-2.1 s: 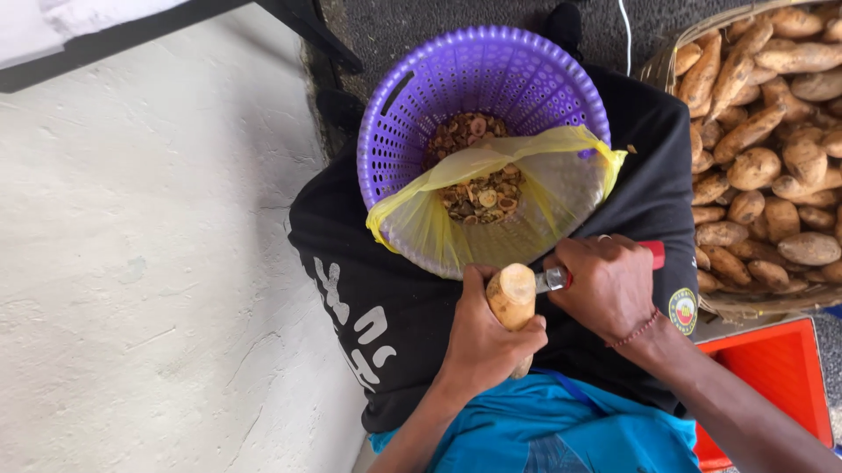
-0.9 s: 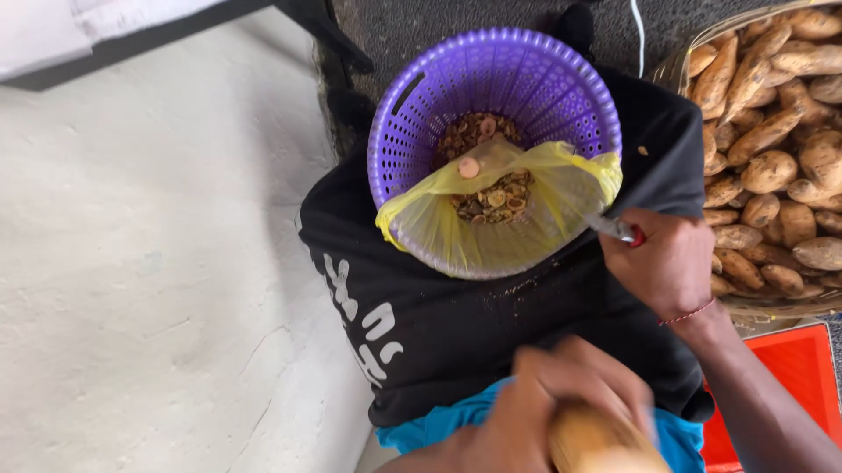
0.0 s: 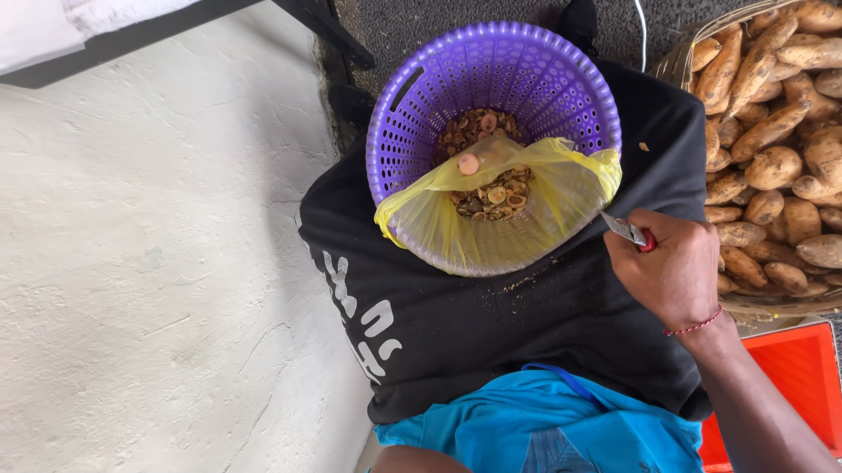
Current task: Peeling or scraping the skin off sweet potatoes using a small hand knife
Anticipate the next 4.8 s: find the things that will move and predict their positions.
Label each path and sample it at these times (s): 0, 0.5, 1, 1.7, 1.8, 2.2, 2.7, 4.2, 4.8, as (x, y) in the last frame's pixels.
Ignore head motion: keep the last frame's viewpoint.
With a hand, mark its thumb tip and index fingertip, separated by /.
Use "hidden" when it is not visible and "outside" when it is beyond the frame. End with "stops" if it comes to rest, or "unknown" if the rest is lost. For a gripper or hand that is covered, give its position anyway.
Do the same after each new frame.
red-handled knife: (642, 238) (630, 260) (574, 285) (602, 222) (604, 227) (609, 240) (589, 254) (600, 229) (605, 239)
sweet potato with trimmed ends: hidden (520, 294) (526, 300) (505, 279) (498, 275) (483, 249) (500, 259) (492, 257) (509, 231)
right hand: (625, 232)/(651, 258) (608, 245)/(613, 263) (572, 262)/(586, 279) (598, 222)/(608, 236) (594, 220)/(607, 238) (589, 235)/(623, 258) (581, 248)/(577, 252) (590, 225)/(608, 246) (552, 234)/(547, 210)

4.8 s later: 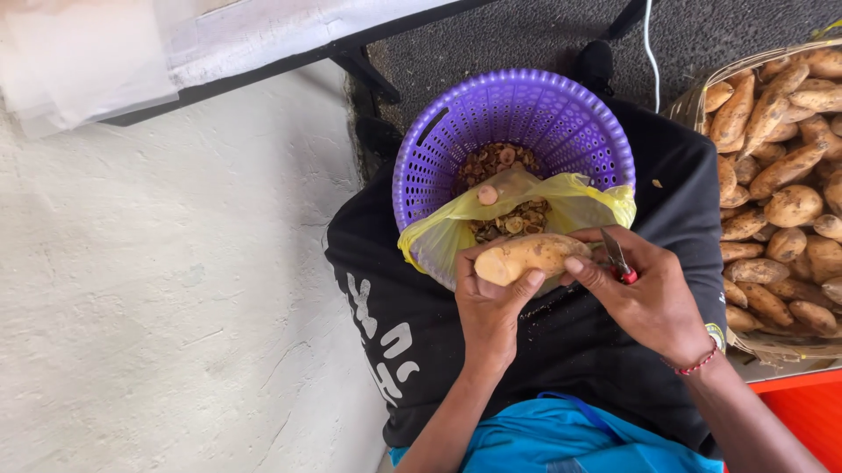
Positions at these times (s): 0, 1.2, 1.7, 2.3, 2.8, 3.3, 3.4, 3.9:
red-handled knife: (625, 271) (585, 300) (587, 311) (595, 303) (579, 309) (621, 269) (594, 296) (568, 314)
sweet potato with trimmed ends: (531, 259) (538, 323) (544, 337) (534, 315) (537, 332) (530, 332) (528, 332) (531, 319)
left hand: (540, 276)/(500, 251) (575, 331)/(563, 321) (576, 352)/(567, 344) (558, 334)/(550, 313) (568, 341)/(565, 332) (558, 350)/(550, 335) (554, 338)/(548, 326) (551, 336)/(548, 320)
right hand: (573, 263)/(569, 241) (576, 294)/(582, 293) (566, 295)/(586, 310) (585, 299)/(591, 297) (573, 294)/(584, 303) (618, 282)/(622, 274) (587, 293)/(597, 289) (568, 301)/(581, 311)

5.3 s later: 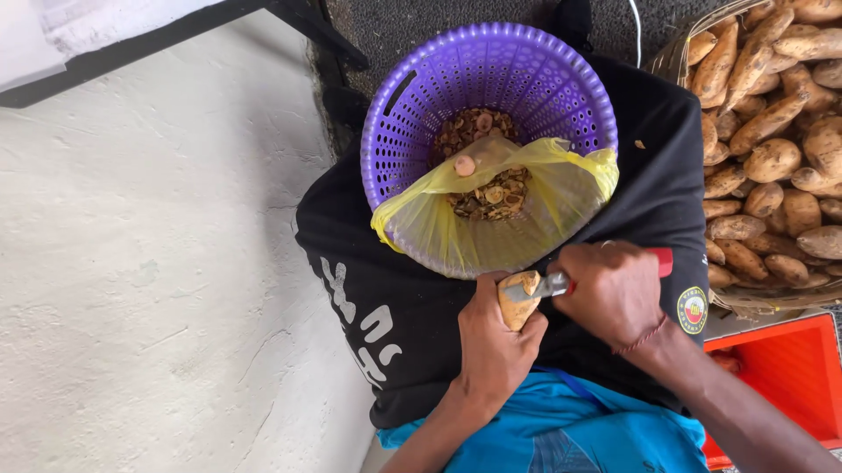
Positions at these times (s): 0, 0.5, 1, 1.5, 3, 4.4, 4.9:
red-handled knife: (567, 281) (571, 280) (559, 289) (571, 276) (558, 293) (561, 295) (590, 242)
left hand: (532, 310)/(512, 287) (552, 306)/(523, 284) (558, 314)/(530, 288) (552, 318)/(537, 293) (548, 318)/(535, 291) (549, 324)/(519, 298) (554, 335)/(523, 302)
right hand: (570, 275)/(576, 273) (570, 270)/(571, 275) (570, 272)/(578, 284) (575, 271)/(568, 269) (559, 278)/(571, 289) (554, 276)/(572, 292) (597, 247)/(608, 248)

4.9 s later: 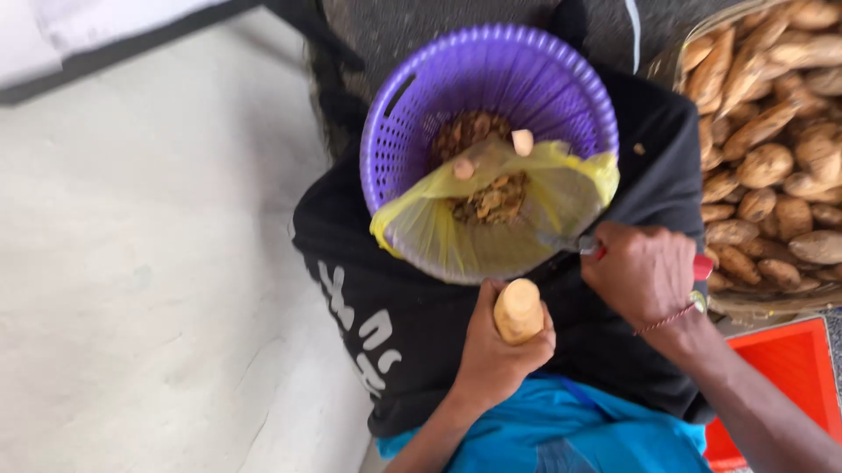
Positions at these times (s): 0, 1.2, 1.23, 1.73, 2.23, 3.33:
red-handled knife: (595, 247) (583, 311) (584, 311) (613, 243) (619, 261) hidden
sweet potato with trimmed ends: (518, 313) (531, 311) (531, 311) (529, 302) (525, 255) hidden
left hand: (559, 340)/(528, 305) (565, 342)/(534, 293) (566, 343)/(534, 295) (566, 326)/(530, 282) (516, 259)/(526, 210) (450, 191)/(457, 223)
right hand: (601, 252)/(613, 253) (562, 295)/(578, 309) (561, 295)/(578, 310) (602, 242)/(623, 256) (569, 253)/(577, 287) unknown

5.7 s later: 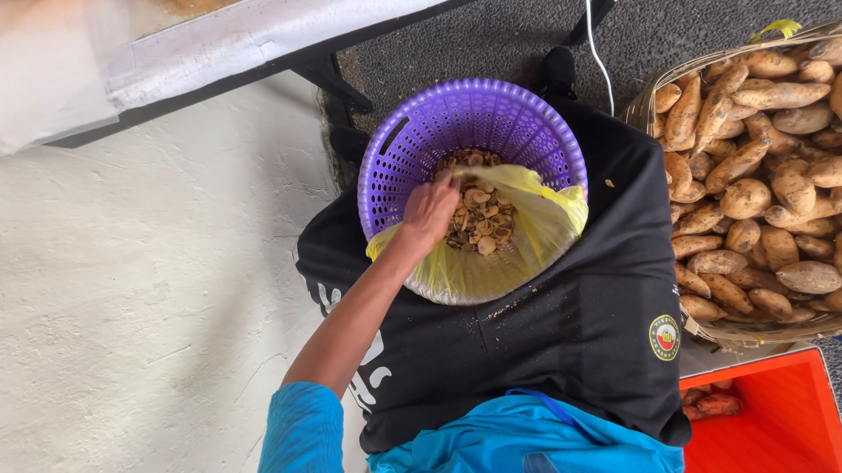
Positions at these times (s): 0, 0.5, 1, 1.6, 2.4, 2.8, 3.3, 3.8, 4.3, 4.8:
red-handled knife: hidden hidden (817, 375) (812, 317) (765, 291) (775, 286) (789, 280) (804, 272) (696, 316) (693, 309)
tapered blotchy sweet potato: (717, 261) (717, 261) (717, 261) (717, 261) (717, 261) (710, 257) (718, 256) (734, 240) (577, 270) (565, 274)
yellow plastic bag: (482, 234) (489, 225) (471, 224) (463, 218) stops
left hand: (443, 196)/(450, 182) (435, 208)/(457, 147) (426, 207)/(451, 149) (464, 235)/(477, 220) (463, 205)/(445, 147) (479, 235)/(493, 210) (483, 265)/(493, 253) (528, 280)/(539, 273) (553, 262)/(560, 240) (552, 279)/(559, 240)

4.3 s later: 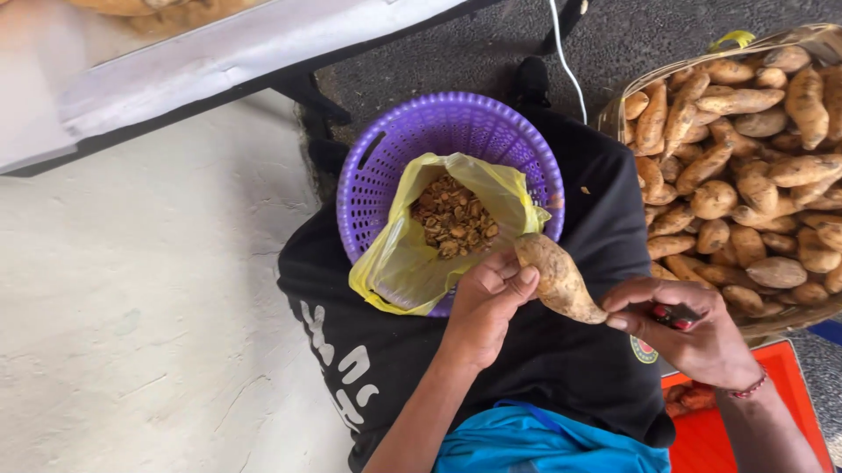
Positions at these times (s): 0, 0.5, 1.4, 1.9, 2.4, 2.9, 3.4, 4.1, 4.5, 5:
red-handled knife: (675, 319) (672, 312) (780, 352) (650, 180) (679, 191) (716, 205) (627, 300) (501, 271) (506, 232) (509, 248)
long pale sweet potato: (649, 177) (649, 177) (649, 177) (642, 169) (644, 173) (660, 174) (517, 250) (463, 279) stops
left hand: (536, 272)/(541, 249) (535, 291)/(540, 250) (456, 262)/(444, 287) (484, 291)/(474, 294) (480, 288)/(471, 292) (471, 287)/(463, 291) (509, 271)/(515, 230) (481, 306)/(444, 272) (489, 311)/(447, 270) (436, 271)/(470, 305)
right hand: (611, 324)/(606, 309) (608, 321)/(602, 300) (745, 343)/(734, 356) (636, 181)/(647, 187) (630, 171)/(631, 174) (675, 195)/(683, 202) (567, 300)/(552, 296) (446, 282)/(451, 228) (467, 224)/(473, 254) (457, 244)/(463, 242)

